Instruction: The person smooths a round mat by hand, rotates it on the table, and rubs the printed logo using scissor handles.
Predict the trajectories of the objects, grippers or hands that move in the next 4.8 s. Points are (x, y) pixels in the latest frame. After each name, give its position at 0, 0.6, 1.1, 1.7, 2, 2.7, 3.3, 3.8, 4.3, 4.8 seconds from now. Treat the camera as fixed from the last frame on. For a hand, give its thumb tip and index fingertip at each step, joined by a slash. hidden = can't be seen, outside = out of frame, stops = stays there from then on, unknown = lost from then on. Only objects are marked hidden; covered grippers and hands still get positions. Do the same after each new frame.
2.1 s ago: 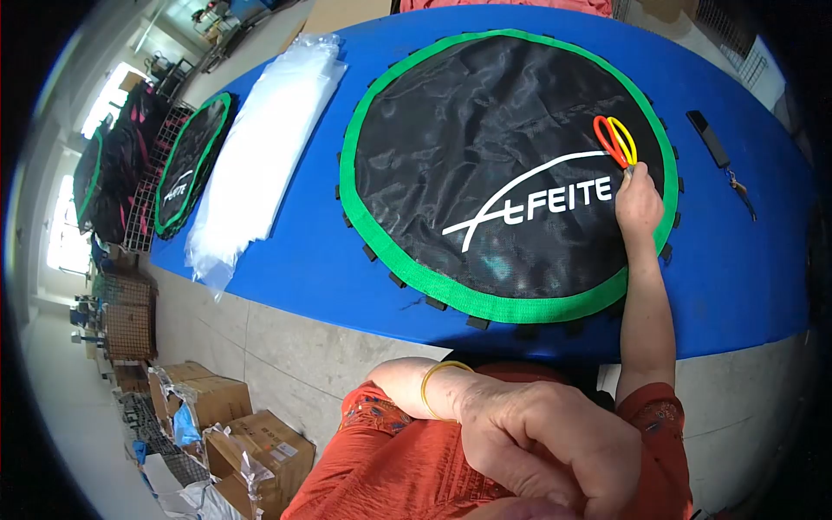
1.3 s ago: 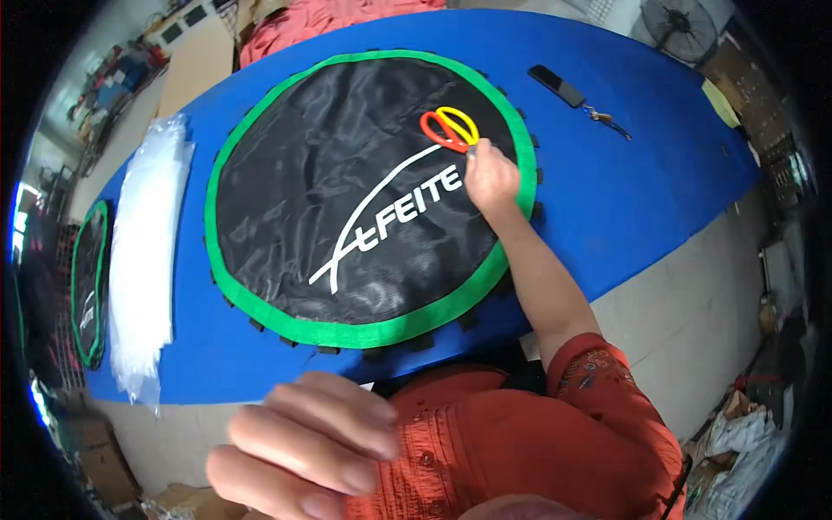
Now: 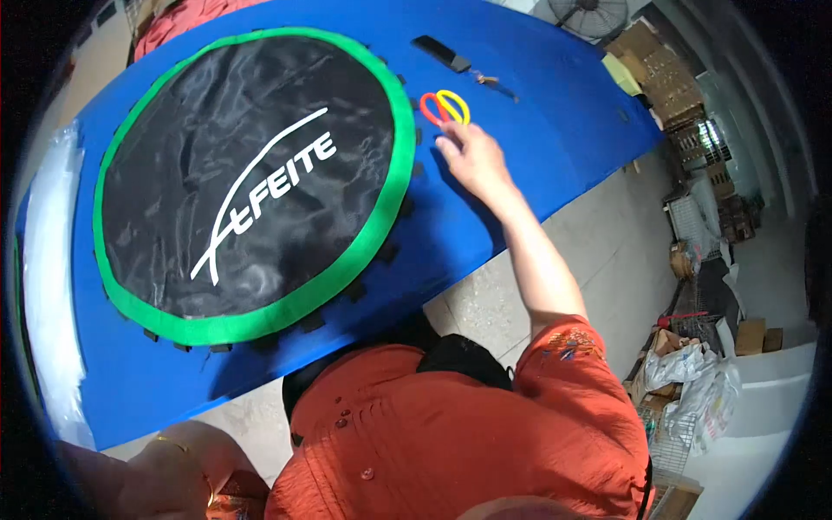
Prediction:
right hand: (439, 143)/(446, 129) (371, 354)/(348, 358) (299, 515)/outside (311, 470)/(306, 496) (317, 453)/(315, 486) (434, 446)/(385, 494) (533, 406)/(435, 492) outside outside outside

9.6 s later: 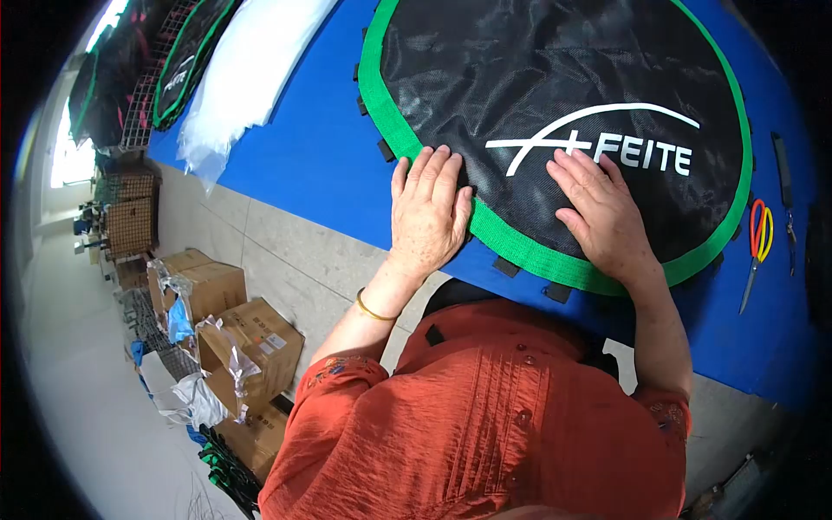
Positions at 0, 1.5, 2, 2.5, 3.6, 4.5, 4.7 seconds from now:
left hand: (464, 189)/(457, 156) (464, 184)/(458, 143) (465, 183)/(457, 138) (464, 184)/(463, 151) (467, 189)/(474, 160) stops

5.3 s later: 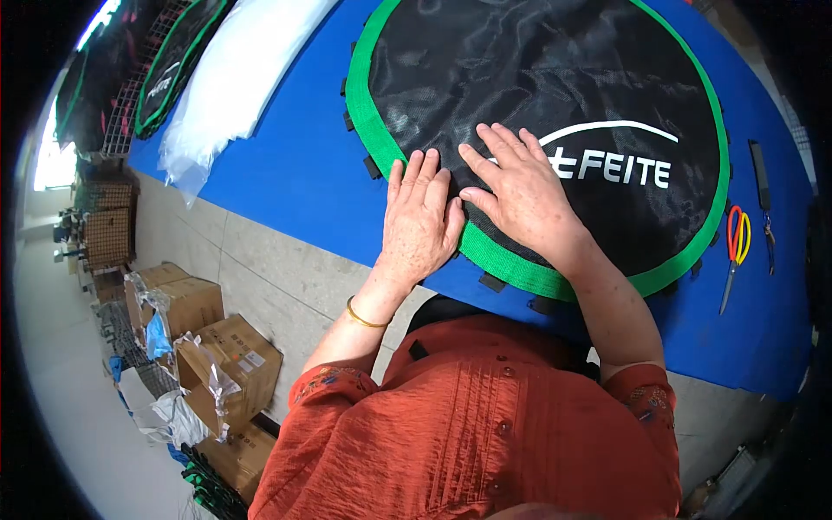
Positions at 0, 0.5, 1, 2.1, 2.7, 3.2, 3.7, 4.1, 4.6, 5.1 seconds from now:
left hand: (452, 201)/(446, 172) (468, 146)/(488, 120) (480, 122)/(499, 104) (493, 130)/(499, 93) unknown

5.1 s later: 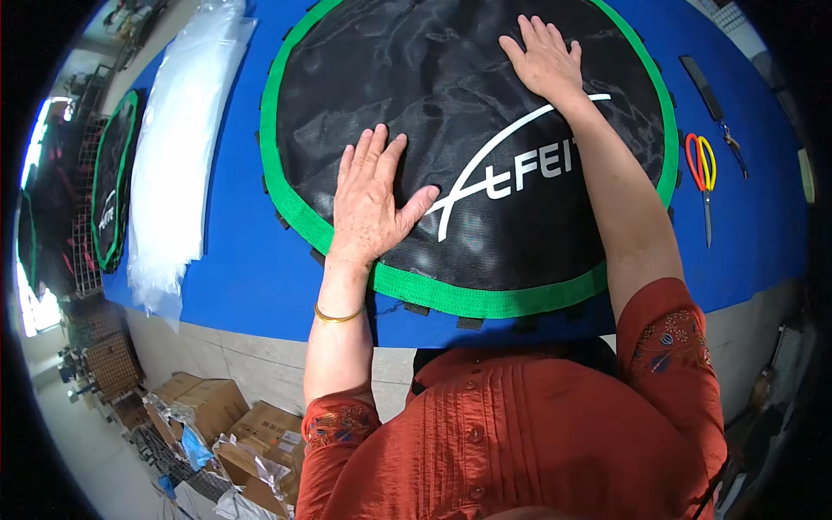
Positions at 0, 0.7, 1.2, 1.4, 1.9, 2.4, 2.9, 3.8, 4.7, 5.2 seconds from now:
right hand: (505, 40)/(526, 15) (498, 45)/(522, 21) (446, 145)/(465, 93) (473, 167)/(483, 110) (605, 139)/(615, 102) (605, 143)/(615, 105) (607, 144)/(616, 106) (613, 145)/(621, 105) (610, 144)/(618, 105) (584, 172)/(582, 129)

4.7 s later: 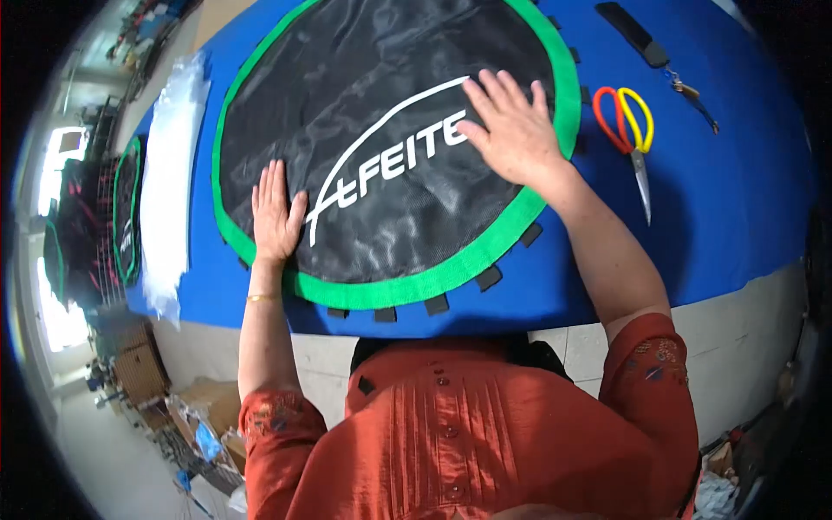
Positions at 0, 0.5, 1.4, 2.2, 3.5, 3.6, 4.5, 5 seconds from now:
round black mat with green rim and white logo: (389, 135) (389, 135) (389, 135) (389, 135) (389, 135) (384, 153) (323, 182) (323, 182)
left hand: (304, 194)/(279, 163) (306, 197)/(271, 176) (378, 216)/(328, 180) (381, 285)/(341, 246) (304, 275)/(298, 253) (304, 275)/(298, 251) (314, 297)/(312, 272) (297, 277)/(296, 265)
right hand: (461, 127)/(471, 81) (431, 164)/(420, 122) (414, 167)/(408, 120) (428, 158)/(418, 116) (311, 218)/(303, 177) (308, 225)/(303, 176) (304, 220)/(303, 175) unknown

